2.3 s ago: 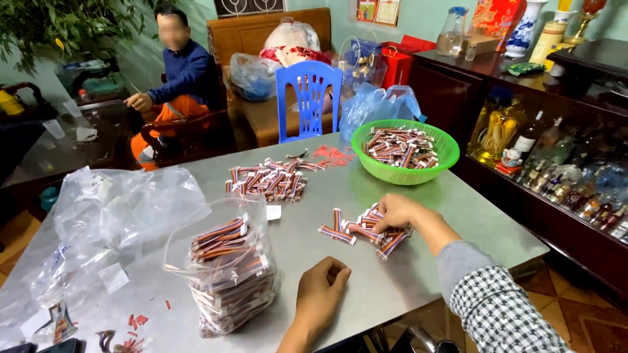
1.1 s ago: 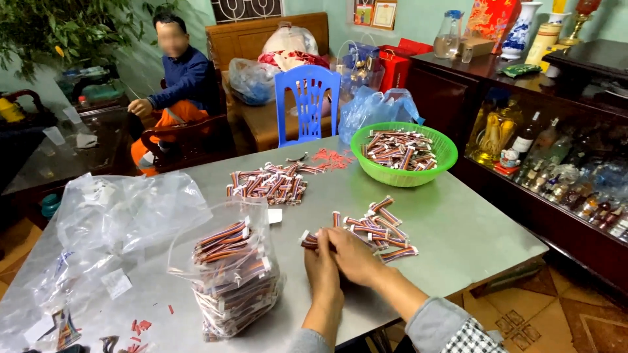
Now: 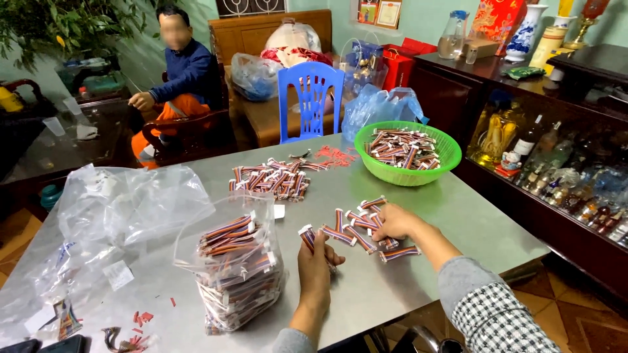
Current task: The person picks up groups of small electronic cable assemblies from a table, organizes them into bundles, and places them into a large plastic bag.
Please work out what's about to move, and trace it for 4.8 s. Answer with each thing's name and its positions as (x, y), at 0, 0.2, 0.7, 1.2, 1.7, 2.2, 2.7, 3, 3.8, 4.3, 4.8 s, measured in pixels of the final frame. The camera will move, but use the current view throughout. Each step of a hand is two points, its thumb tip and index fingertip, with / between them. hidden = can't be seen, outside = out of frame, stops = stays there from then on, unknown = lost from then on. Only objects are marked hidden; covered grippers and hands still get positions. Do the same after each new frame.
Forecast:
bundle of multicolored cables with white connectors: (309, 240) (310, 239) (320, 239) (326, 238) (314, 239) (312, 242) stops
left hand: (319, 233)/(329, 239) (320, 231)/(328, 238) (339, 231)/(339, 242) (343, 230)/(347, 236) (332, 232)/(333, 236) (331, 239)/(326, 242) (329, 236)/(329, 242) (326, 233)/(330, 248) (317, 234)/(329, 241) (325, 238)/(323, 228) (327, 240)/(325, 232)
right hand: (373, 240)/(389, 223) (375, 230)/(384, 230) (351, 233)/(345, 233) (350, 244)/(339, 244) (339, 256)/(335, 257) (345, 218)/(344, 192) (368, 226)/(373, 219) (368, 212)/(370, 213) (393, 258)/(391, 243) (387, 219)/(375, 220) (343, 241)/(365, 232)

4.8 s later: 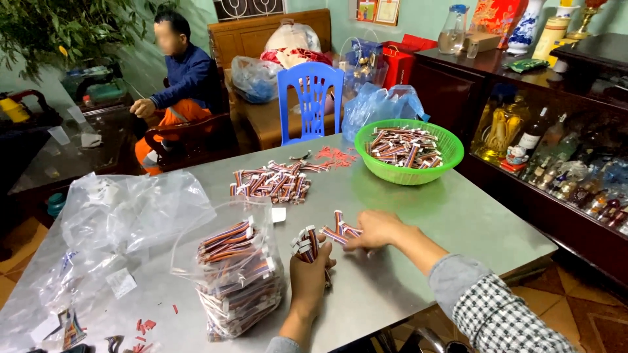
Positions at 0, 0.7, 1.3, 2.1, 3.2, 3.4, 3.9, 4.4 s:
bundle of multicolored cables with white connectors: (307, 247) (325, 250) (327, 251) (303, 244) (221, 181) (240, 220) (243, 235) (243, 232)
left hand: (327, 244)/(325, 236) (344, 251)/(338, 245) (340, 248)/(326, 248) (320, 235)/(312, 240) (251, 197)/(238, 189) (248, 233)/(236, 224) (234, 251)/(221, 237) (228, 254)/(221, 234)
right hand: (344, 244)/(367, 235) (350, 251)/(362, 253) (343, 239)/(351, 247) (331, 241)/(333, 246) (335, 214)/(331, 227) (290, 192)/(288, 200) (269, 206)/(266, 214) (265, 208)/(264, 221)

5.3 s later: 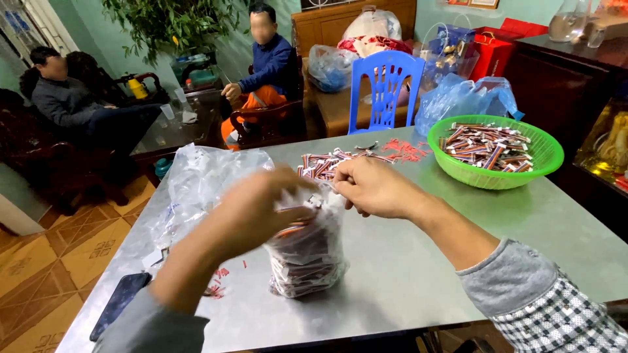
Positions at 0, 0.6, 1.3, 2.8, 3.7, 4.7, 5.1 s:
clear zip bag of cables: (305, 247) (345, 237) (344, 240) (336, 253) stops
left hand: (306, 223)/(313, 193) (297, 202)/(305, 189) (306, 202)/(313, 189) (308, 219)/(308, 195) (310, 219)/(309, 222) (307, 213)/(308, 212) (307, 211)/(307, 211)
right hand: (343, 187)/(342, 199) (394, 178)/(391, 183) (365, 216)/(368, 222) (331, 222)/(333, 224) (318, 221)/(318, 223) (339, 215)/(321, 219) (330, 200)/(324, 215)

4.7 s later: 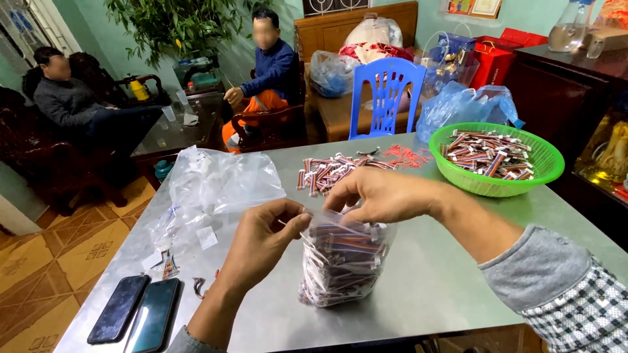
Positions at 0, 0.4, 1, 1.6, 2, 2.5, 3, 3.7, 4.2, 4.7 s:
left hand: (310, 217)/(310, 217) (310, 216)/(310, 215) (312, 220)/(311, 216) (310, 218)/(311, 217) (315, 224)/(313, 218) (318, 218)/(320, 215) (327, 222)/(323, 221) (326, 214)/(322, 219) stops
right hand: (342, 220)/(324, 224) (333, 205)/(327, 220) (326, 213)/(325, 216) (324, 215)/(320, 216) (331, 215)/(322, 214) (341, 215)/(329, 209) (348, 216)/(336, 209) (358, 215)/(357, 204) (356, 210)/(366, 201) (342, 214)/(344, 211)

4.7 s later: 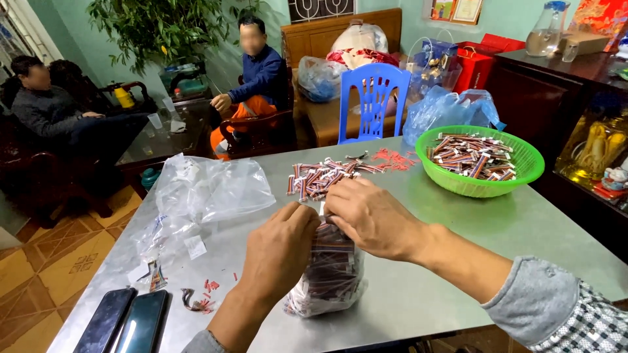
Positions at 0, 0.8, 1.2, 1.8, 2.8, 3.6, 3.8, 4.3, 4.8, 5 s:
left hand: (312, 220)/(309, 228) (319, 227)/(315, 217) (322, 224)/(317, 222) (327, 222)/(322, 219) (333, 222)/(327, 221) (333, 221)/(327, 224) (332, 221)/(327, 224) (332, 224)/(326, 227) (293, 231)/(284, 230) (279, 226)/(265, 228)
right hand: (332, 219)/(334, 216) (333, 219)/(327, 211) (338, 219)/(332, 211) (345, 218)/(338, 210) (351, 216)/(351, 215) (366, 214)/(380, 222) (363, 217)/(369, 215) (354, 222)/(362, 223) (387, 218)/(403, 224) (383, 220)/(401, 226)

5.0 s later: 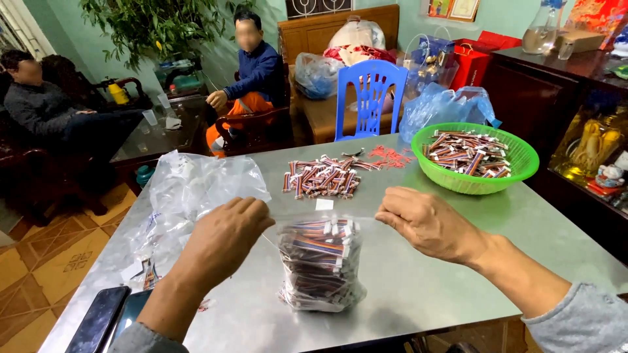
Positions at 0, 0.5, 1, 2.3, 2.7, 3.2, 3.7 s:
left hand: (273, 223)/(258, 225) (296, 224)/(297, 215) (311, 224)/(318, 216) (319, 223)/(321, 229) (319, 223)/(321, 223) (315, 221)/(324, 226) (326, 220)/(322, 223)
right hand: (377, 216)/(395, 222) (349, 216)/(337, 201) (347, 220)/(332, 186) (340, 216)/(313, 180) (361, 221)/(328, 176) (344, 225)/(344, 216) (358, 222)/(366, 224)

